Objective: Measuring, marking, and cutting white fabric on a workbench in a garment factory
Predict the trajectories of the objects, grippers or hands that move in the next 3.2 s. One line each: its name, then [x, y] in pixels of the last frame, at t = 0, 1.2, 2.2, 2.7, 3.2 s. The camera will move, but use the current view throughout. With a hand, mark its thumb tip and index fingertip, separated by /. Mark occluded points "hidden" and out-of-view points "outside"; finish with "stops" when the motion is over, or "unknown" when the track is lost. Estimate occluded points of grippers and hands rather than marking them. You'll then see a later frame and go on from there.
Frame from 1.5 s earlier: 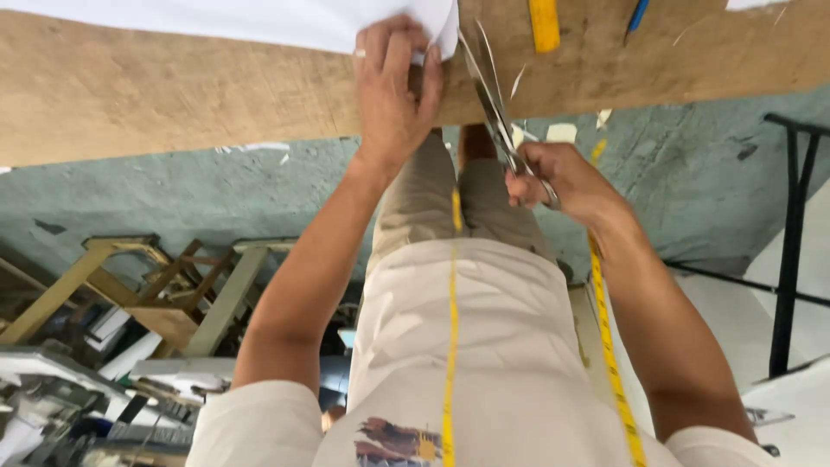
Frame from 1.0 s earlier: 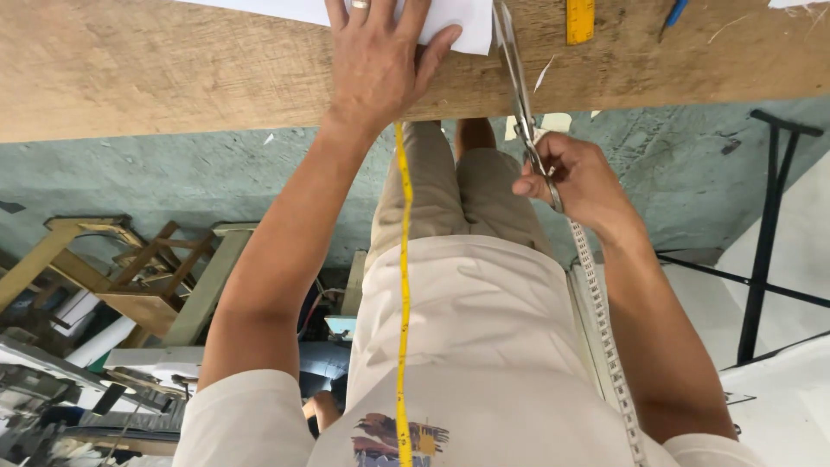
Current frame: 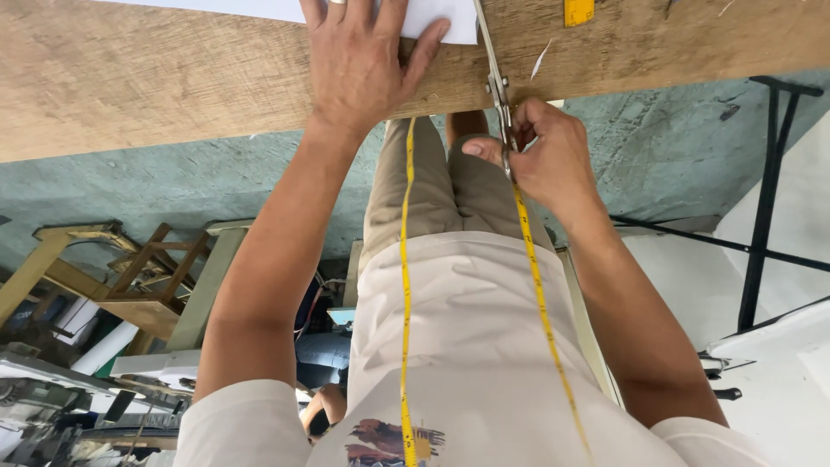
white fabric piece: [279, 8] [286, 11] [296, 15] [298, 17] [293, 6]
metal tailor's scissors: [498, 88] [513, 80] [518, 45] [518, 28] [502, 11]
right hand: [466, 146]/[522, 141] [485, 147]/[540, 140] [495, 121]/[561, 102] [498, 111]/[569, 92] [479, 97]/[550, 77]

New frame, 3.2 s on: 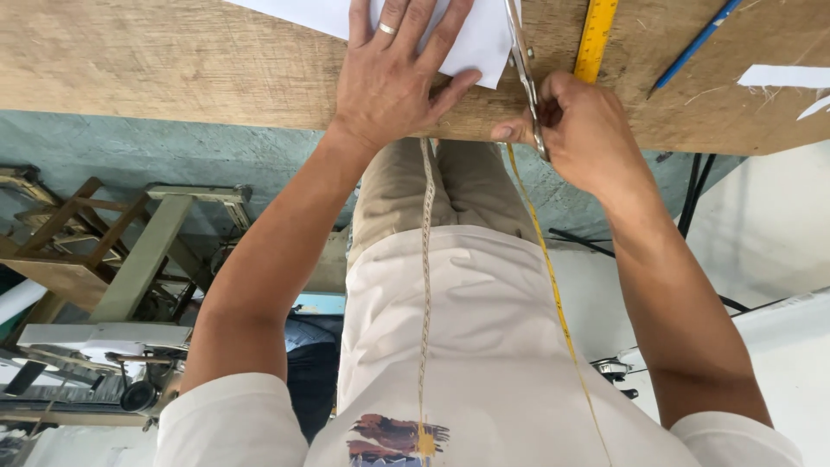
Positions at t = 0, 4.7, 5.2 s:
metal tailor's scissors: [521, 58] outside outside
right hand: [488, 129]/[551, 124] outside/[451, 7] outside/[511, 9]

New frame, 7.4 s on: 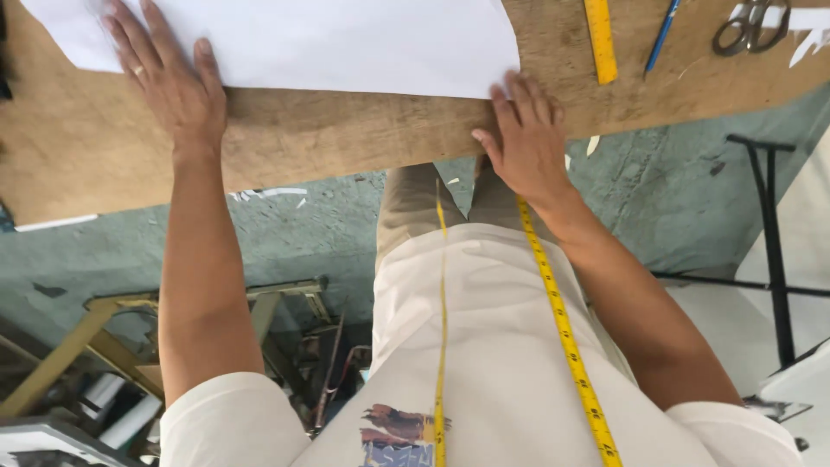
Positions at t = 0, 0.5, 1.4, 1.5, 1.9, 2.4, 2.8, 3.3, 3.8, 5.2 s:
white fabric piece: [311, 39] [326, 19] [373, 33] [368, 35] [356, 36] [346, 53] [361, 34] [346, 48] [342, 34] [429, 64]
left hand: [205, 38]/[148, 1] [201, 18]/outside [201, 71]/[182, 62] [190, 65]/[162, 41] [261, 103]/[217, 62] [267, 120]/[226, 74] [220, 122]/[189, 79] [266, 140]/[274, 94] [291, 150]/[303, 107] outside
right hand: [478, 130]/[500, 84] [507, 132]/[526, 110] [528, 63]/[541, 77] [532, 52]/[552, 66] [527, 53]/[556, 49] [516, 108]/[534, 113] [475, 121]/[488, 127] [391, 100]/[432, 74] [407, 126]/[414, 142] [563, 145]/[584, 143]

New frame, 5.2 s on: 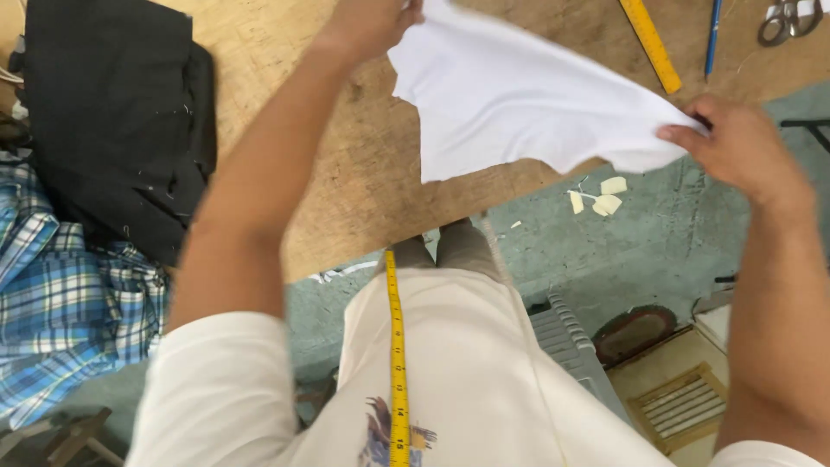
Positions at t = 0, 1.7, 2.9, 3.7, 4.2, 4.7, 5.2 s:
white fabric piece: [519, 97] [490, 40] [465, 58] [487, 75] [487, 75] [487, 75] [485, 49]
metal tailor's scissors: [790, 16] [790, 16] [790, 16] [790, 16] [790, 16] outside outside
left hand: [420, 15]/[414, 12] [338, 59]/[327, 63] unknown
right hand: [659, 131]/[676, 127] outside outside [541, 114]/[558, 74] [658, 145]/[666, 130] outside outside

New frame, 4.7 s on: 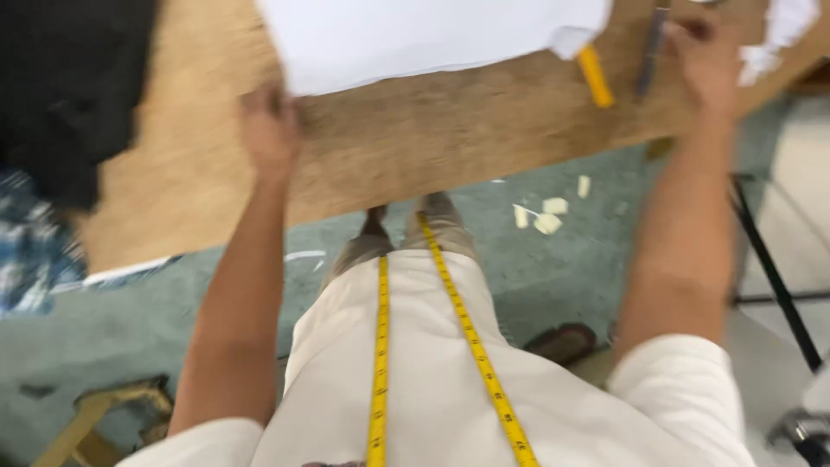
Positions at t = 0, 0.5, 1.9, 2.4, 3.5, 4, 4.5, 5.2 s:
white fabric piece: [434, 32] [447, 25] [339, 86] [325, 86] [363, 83] [433, 52] [420, 53] [350, 106]
metal tailor's scissors: [723, 42] [727, 23] [313, 171] [299, 157] [505, 181] [695, 48] [703, 25] [703, 25]
left hand: [299, 95]/[286, 86] [300, 95]/[286, 99] [296, 103]/[281, 92] [294, 104]/[279, 93] [305, 98]/[285, 85] [476, 119]/[477, 118] [502, 102]/[502, 99] [247, 118]/[235, 99]
right hand: [680, 22]/[683, 27] [728, 33]/[730, 45] [328, 208]/[342, 214] [299, 189]/[328, 196] [486, 208]/[497, 214] [661, 86]/[678, 88] [399, 19]/[408, 29] [432, 112]/[430, 82]

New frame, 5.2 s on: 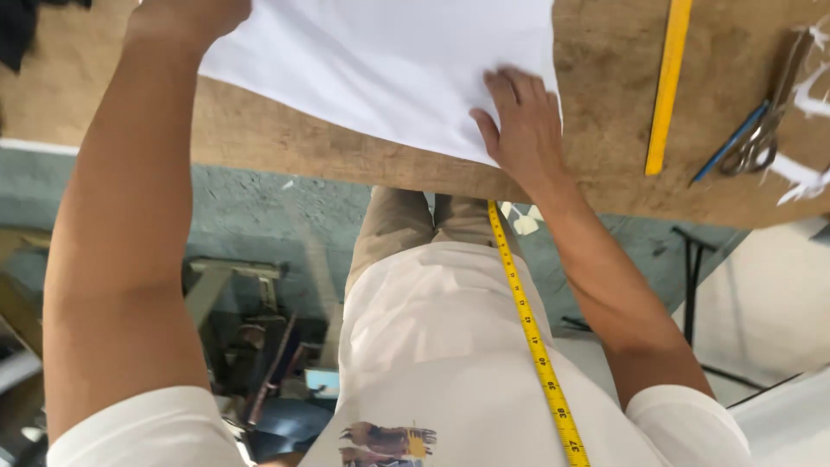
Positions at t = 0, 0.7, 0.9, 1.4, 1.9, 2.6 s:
white fabric piece: [389, 65] [385, 57] [384, 42] [371, 48] [405, 59] [415, 67]
left hand: [261, 27]/outside [323, 18]/outside [325, 23]/outside [435, 60]/outside [518, 64]/[519, 3] [405, 48]/outside

